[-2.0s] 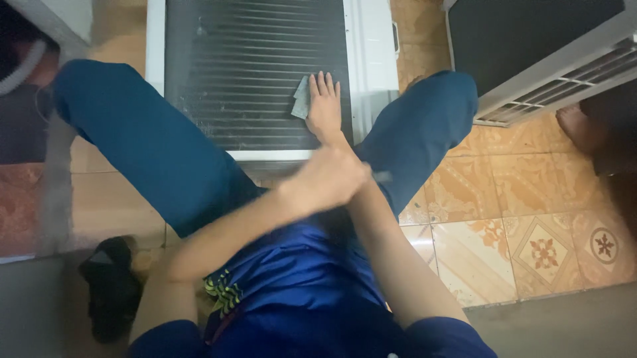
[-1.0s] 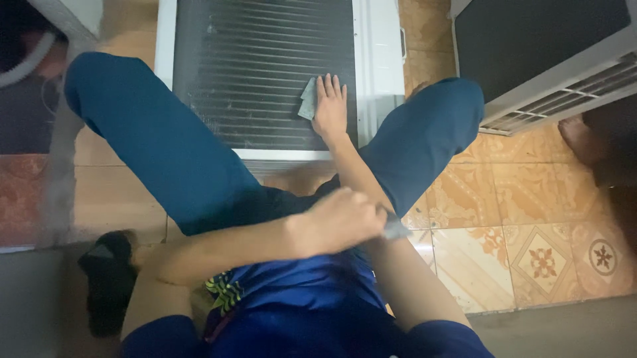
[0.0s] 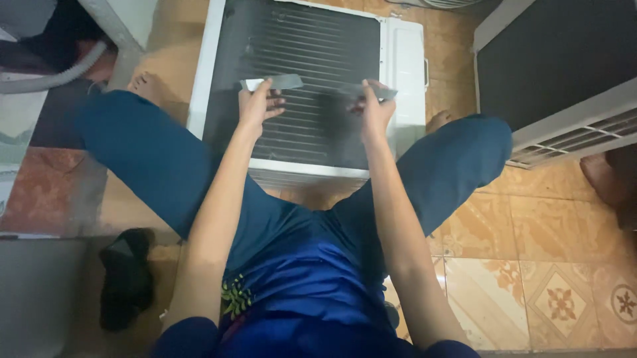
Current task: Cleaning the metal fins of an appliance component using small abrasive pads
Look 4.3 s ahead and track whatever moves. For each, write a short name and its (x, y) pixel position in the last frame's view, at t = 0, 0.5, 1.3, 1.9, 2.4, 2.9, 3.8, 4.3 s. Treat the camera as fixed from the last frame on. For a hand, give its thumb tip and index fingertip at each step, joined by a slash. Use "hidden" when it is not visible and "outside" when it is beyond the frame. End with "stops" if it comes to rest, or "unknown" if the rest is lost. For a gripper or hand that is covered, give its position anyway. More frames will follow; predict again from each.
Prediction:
gray flat pad with white and blue label: (273, 84) (288, 87) (293, 95) (299, 92) (302, 91) (303, 90) (306, 93) (305, 96)
plain gray flat pad: (374, 93) (336, 98) (330, 103) (331, 101) (330, 97) (326, 97) stops
left hand: (269, 81)/(267, 83) (294, 92)/(280, 80) (288, 122)/(300, 101) (298, 113)/(304, 100) (301, 114)/(307, 100) (303, 112)/(309, 99) (304, 124)/(311, 101) (300, 112)/(307, 97)
right hand: (363, 84)/(369, 82) (337, 113)/(342, 96) (331, 124)/(324, 108) (333, 122)/(327, 108) (332, 120)/(325, 107) (328, 124)/(322, 105) (321, 123)/(315, 102) (325, 114)/(321, 101)

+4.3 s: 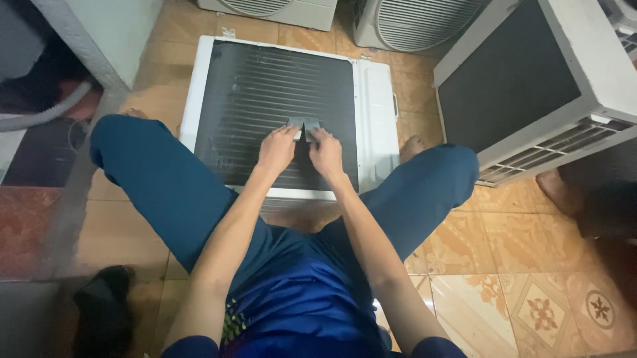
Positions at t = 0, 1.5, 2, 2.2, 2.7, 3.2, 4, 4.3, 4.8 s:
gray flat pad with white and blue label: (296, 127) (286, 116) (287, 122) (287, 122) (288, 125) (289, 125) (293, 123) (295, 122) (272, 96)
plain gray flat pad: (313, 128) (325, 121) (323, 128) (323, 127) (325, 130) (321, 130) (320, 127) (319, 125) (330, 106)
left hand: (291, 141)/(297, 128) (296, 133)/(282, 118) (286, 140)/(285, 126) (282, 139)/(285, 126) (279, 141)/(286, 131) (280, 143)/(286, 131) (284, 140)/(290, 127) (286, 137)/(292, 126) (255, 96)/(263, 111)
right hand: (314, 143)/(310, 131) (319, 128)/(329, 125) (313, 146)/(326, 130) (316, 144)/(324, 130) (323, 147)/(326, 134) (322, 150)/(323, 134) (319, 150)/(321, 131) (319, 147)/(320, 129) (353, 112)/(349, 124)

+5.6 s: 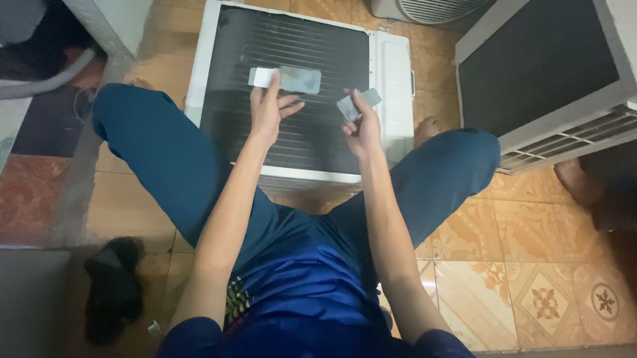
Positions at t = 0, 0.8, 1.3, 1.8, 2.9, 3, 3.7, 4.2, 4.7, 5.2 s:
gray flat pad with white and blue label: (286, 80) (293, 95) (293, 95) (295, 92) (305, 103) (304, 102) (294, 90) (294, 90) (280, 91) (280, 97)
left hand: (279, 72)/(277, 77) (309, 93)/(315, 73) (312, 94)/(318, 78) (311, 95)/(315, 77) (321, 107)/(315, 92) (320, 104)/(314, 91) (310, 89)/(301, 82) (311, 86)/(309, 87) (303, 89)/(308, 73) (296, 79)/(305, 92)
right hand: (354, 87)/(350, 92) (340, 93)/(340, 99) (341, 93)/(344, 98) (341, 94)/(347, 99) (343, 93)/(356, 96) (346, 92)/(358, 97) (341, 93)/(347, 98) (342, 91)/(347, 94) (344, 91)/(346, 88) (363, 89)/(341, 90)

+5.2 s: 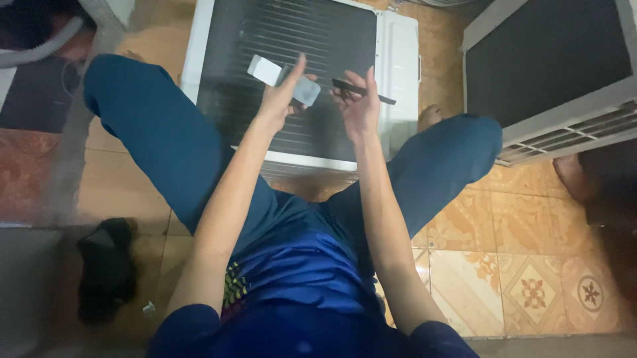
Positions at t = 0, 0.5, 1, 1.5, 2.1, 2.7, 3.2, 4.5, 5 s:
gray flat pad with white and blue label: (284, 80) (280, 77) (279, 82) (283, 79) (281, 72) (229, 15) (244, 4) (248, 12) (251, 13)
plain gray flat pad: (362, 92) (359, 88) (364, 95) (358, 93) (342, 92) (337, 37) (307, 22) (290, 19) (290, 18)
left hand: (301, 61)/(310, 76) (288, 72)/(285, 58) (273, 63)/(280, 62) (289, 74)/(294, 68) (291, 68)/(294, 63) (245, 16)/(239, 15) (258, 9)/(253, 13) (261, 18)/(257, 21) (262, 18)/(258, 21)
right hand: (371, 74)/(347, 74) (349, 89)/(349, 71) (352, 92)/(358, 89) (344, 91)/(349, 91) (331, 85)/(327, 89) (324, 37)/(328, 39) (295, 22)/(298, 27) (275, 19)/(280, 16) (275, 17)/(280, 15)

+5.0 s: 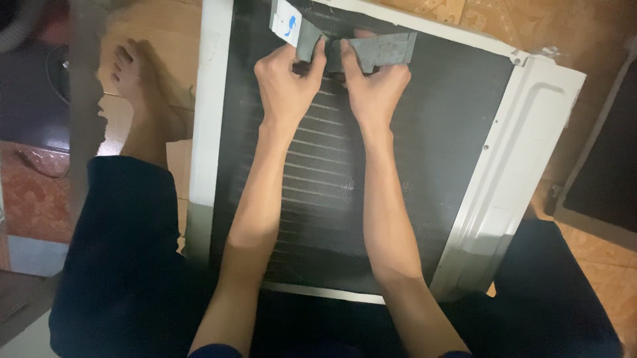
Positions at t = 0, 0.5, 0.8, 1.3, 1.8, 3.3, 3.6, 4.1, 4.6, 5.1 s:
plain gray flat pad: (377, 52) (378, 51) (381, 52) (381, 53) (408, 60) (380, 52) (378, 51) (372, 49) (374, 50) (377, 56)
left hand: (320, 46)/(312, 51) (323, 46)/(310, 63) (324, 47)/(314, 59) (323, 46)/(313, 57) (323, 44)/(314, 58) (323, 43)/(315, 57) (325, 44)/(318, 53) (325, 43)/(312, 61) (327, 43)/(314, 64) (326, 44)/(313, 69)
right hand: (348, 46)/(359, 35) (350, 46)/(358, 37) (350, 44)/(350, 53) (359, 44)/(360, 38) (396, 40)/(390, 37) (367, 51)/(362, 56) (364, 53)/(361, 53) (361, 50)/(354, 66) (362, 52)/(354, 63) (365, 57)/(355, 67)

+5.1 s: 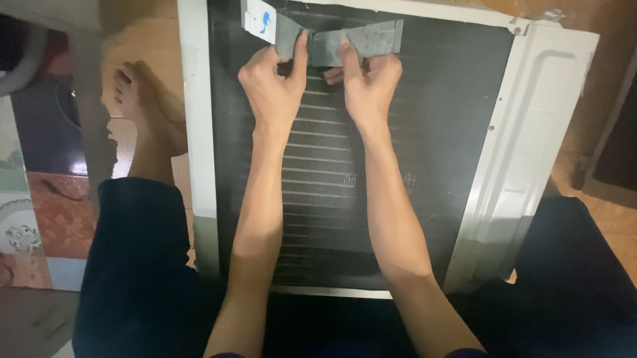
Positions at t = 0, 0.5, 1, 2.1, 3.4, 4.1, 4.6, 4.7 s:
plain gray flat pad: (357, 43) (354, 45) (356, 41) (358, 42) (357, 39) (355, 39) (356, 36) (372, 34)
right hand: (345, 46)/(336, 58) (342, 46)/(334, 63) (342, 44)/(336, 58) (345, 43)/(340, 54) (344, 42)/(338, 53) (341, 40)/(334, 60) (345, 39)/(339, 53) (357, 36)/(353, 46)

